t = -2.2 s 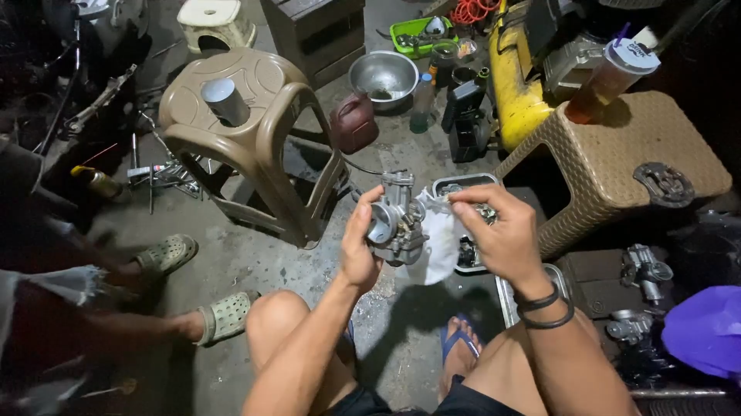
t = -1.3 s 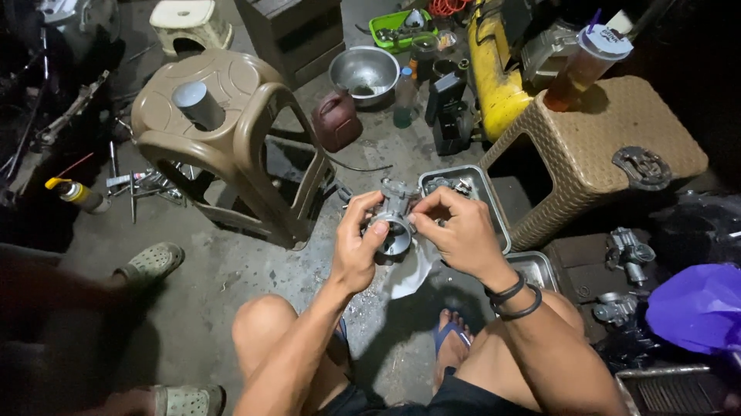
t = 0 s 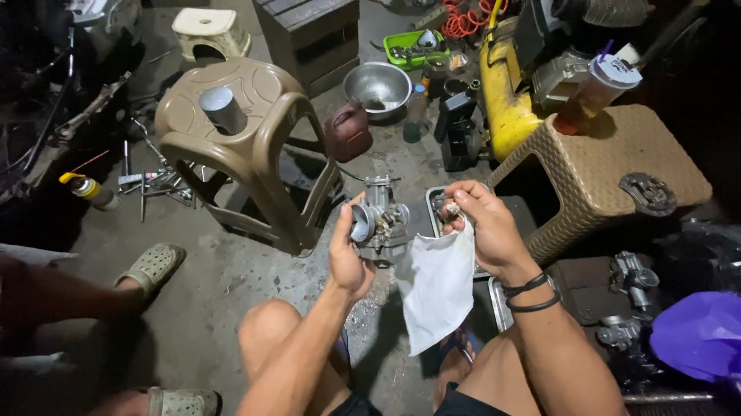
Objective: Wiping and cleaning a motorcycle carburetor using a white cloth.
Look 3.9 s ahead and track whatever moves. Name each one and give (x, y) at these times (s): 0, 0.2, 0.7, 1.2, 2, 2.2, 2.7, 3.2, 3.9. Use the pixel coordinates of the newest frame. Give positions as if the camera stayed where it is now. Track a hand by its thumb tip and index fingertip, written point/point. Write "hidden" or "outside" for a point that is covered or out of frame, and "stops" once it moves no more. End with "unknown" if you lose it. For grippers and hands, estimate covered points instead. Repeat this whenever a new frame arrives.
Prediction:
silver motorcycle carburetor: (379, 224) (373, 222) (364, 224) (374, 216) (359, 220) (364, 219) (366, 216) (365, 216) (356, 214)
white cloth: (438, 284) (428, 273) (454, 244) (429, 255) (389, 266) (392, 258) (389, 275) (401, 298) (382, 310)
left hand: (344, 207)/(368, 192) (336, 205)/(364, 187) (322, 206)/(361, 188) (335, 202)/(368, 189) (320, 210)/(340, 189) (325, 210)/(346, 190) (329, 206)/(348, 190) (337, 213)/(342, 191) (327, 211)/(333, 189)
right hand: (458, 195)/(448, 191) (455, 194)/(446, 188) (463, 179)/(458, 173) (466, 177)/(464, 174) (363, 274)/(375, 219) (367, 264)/(380, 214) (398, 234)/(390, 230) (388, 225)/(382, 221) (369, 244)/(370, 227)

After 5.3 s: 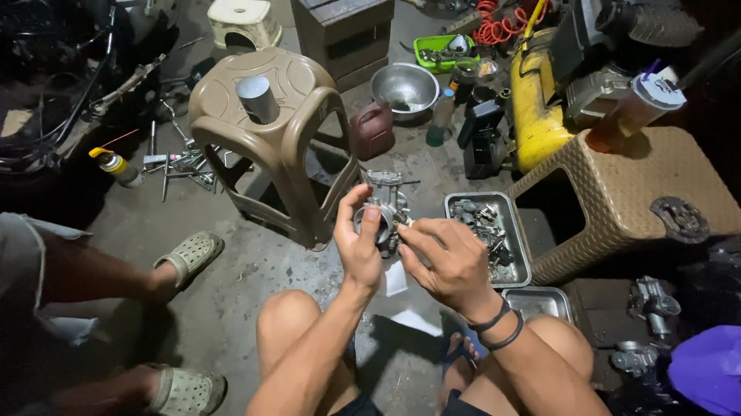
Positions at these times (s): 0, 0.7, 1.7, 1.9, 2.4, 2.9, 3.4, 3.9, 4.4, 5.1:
silver motorcycle carburetor: (386, 218) (383, 214) (387, 222) (392, 224) (404, 226) (432, 252) (419, 242) (407, 245) (402, 248) (410, 240)
white cloth: (404, 294) (412, 259) (400, 288) (422, 290) (472, 237) (465, 222) (446, 217) (483, 225) (427, 223) (428, 203)
left hand: (374, 208)/(366, 185) (346, 201)/(364, 183) (375, 211)/(382, 199) (371, 214)/(383, 198) (410, 223)/(396, 200) (458, 273)/(441, 224) (440, 259)/(416, 220) (421, 267)/(406, 227) (421, 267)/(401, 229) (428, 257)/(408, 220)
right hand: (401, 241)/(399, 229) (431, 234)/(429, 226) (401, 244)/(405, 231) (427, 241)/(428, 239) (541, 186)/(541, 176) (484, 250)/(490, 237) (452, 234)/(459, 223) (512, 225)/(524, 223) (406, 251)/(421, 220) (420, 224)/(428, 217)

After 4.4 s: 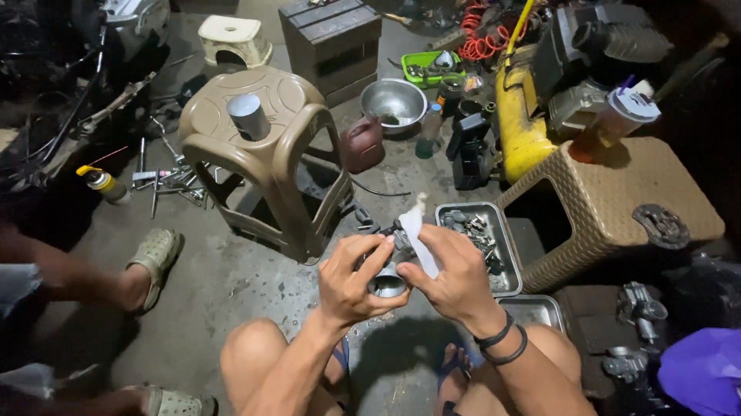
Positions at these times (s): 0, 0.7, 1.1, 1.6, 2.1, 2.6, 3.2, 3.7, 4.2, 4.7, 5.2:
silver motorcycle carburetor: (394, 262) (402, 254) (405, 253) (402, 252) (399, 256) (400, 256) (401, 260) (408, 265) (413, 263) (410, 275) (416, 272)
white cloth: (418, 237) (418, 217) (419, 218) (417, 219) (414, 226) (417, 227) (424, 234) (432, 236) (455, 256) (445, 252) (452, 259)
left hand: (413, 280)/(392, 243) (420, 270)/(399, 234) (423, 269)/(402, 233) (421, 270)/(400, 233) (423, 272)/(402, 238) (424, 272)/(403, 237) (425, 278)/(405, 242) (432, 279)/(409, 246) (431, 289)/(409, 246) (430, 292)/(412, 253) (437, 290)/(425, 253)
right hand: (398, 265)/(412, 233) (411, 238)/(419, 230) (413, 236)/(421, 233) (415, 237)/(418, 228) (414, 239)/(419, 228) (420, 244)/(419, 225) (421, 249)/(430, 237) (429, 248)/(441, 242) (486, 216)/(460, 214) (436, 265)/(438, 245) (453, 258)/(454, 256)

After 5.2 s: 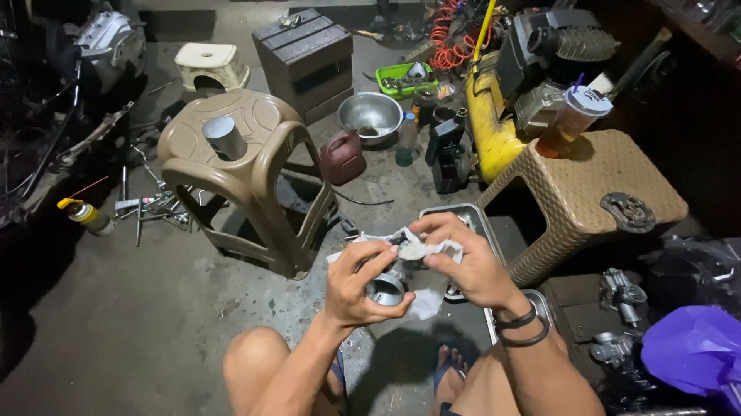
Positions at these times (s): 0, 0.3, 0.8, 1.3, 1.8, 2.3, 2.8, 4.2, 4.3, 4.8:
white cloth: (424, 257) (430, 297) (440, 302) (441, 288) (439, 301) (431, 308) (429, 300) (432, 298) (434, 295) (430, 314)
right hand: (425, 255)/(426, 254) (471, 219)/(475, 201) (414, 263)/(412, 242) (413, 259)/(413, 248) (414, 263)/(416, 253) (427, 254)/(429, 251) (413, 269)/(416, 248) (418, 265)/(424, 249) (413, 263)/(411, 248) (415, 265)/(414, 254)

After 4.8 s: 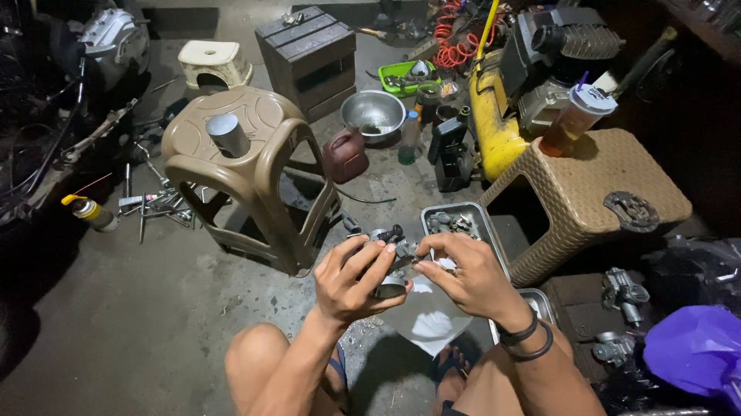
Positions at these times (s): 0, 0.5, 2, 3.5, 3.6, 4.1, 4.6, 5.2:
silver motorcycle carburetor: (393, 262) (393, 262) (394, 277) (388, 280) (389, 279) (387, 278) (378, 270) (390, 278)
white cloth: (432, 312) (435, 306) (450, 345) (439, 281) (442, 279) (421, 317) (463, 355) (440, 335)
left hand: (412, 288)/(394, 250) (414, 287)/(394, 249) (414, 300)/(400, 263) (379, 277)/(390, 244) (380, 277)/(390, 244) (378, 277)/(388, 245) (365, 268)/(373, 235) (383, 273)/(392, 245)
right hand: (418, 263)/(417, 252) (420, 262)/(420, 255) (430, 249)/(428, 257) (415, 266)/(416, 266) (421, 265)/(424, 263) (418, 262)/(416, 260) (459, 239)/(456, 255) (423, 246)/(431, 243)

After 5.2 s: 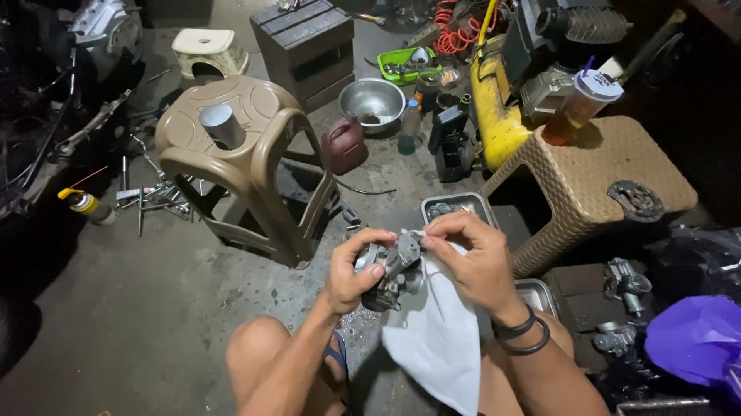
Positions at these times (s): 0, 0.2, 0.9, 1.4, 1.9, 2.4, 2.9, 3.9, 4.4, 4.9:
silver motorcycle carburetor: (389, 272) (386, 265) (386, 269) (387, 266) (383, 240) (388, 246) (389, 244) (379, 234) (380, 243) (378, 247)
white cloth: (440, 329) (431, 298) (432, 307) (433, 314) (420, 284) (420, 297) (426, 317) (439, 266) (400, 272) (422, 291)
left hand: (382, 267)/(391, 238) (378, 259)/(385, 229) (385, 258)/(387, 231) (391, 260)/(388, 229) (394, 246)/(378, 218) (404, 251)/(391, 226) (404, 248)/(390, 222) (360, 230)/(360, 206) stops
right hand: (423, 239)/(431, 236) (413, 255)/(411, 236) (413, 251)/(409, 242) (408, 249)/(407, 232) (424, 224)/(431, 215) (407, 234)/(411, 219) (418, 237)/(413, 216) (482, 197)/(482, 188) (396, 242)/(390, 234) (402, 246)/(403, 225)

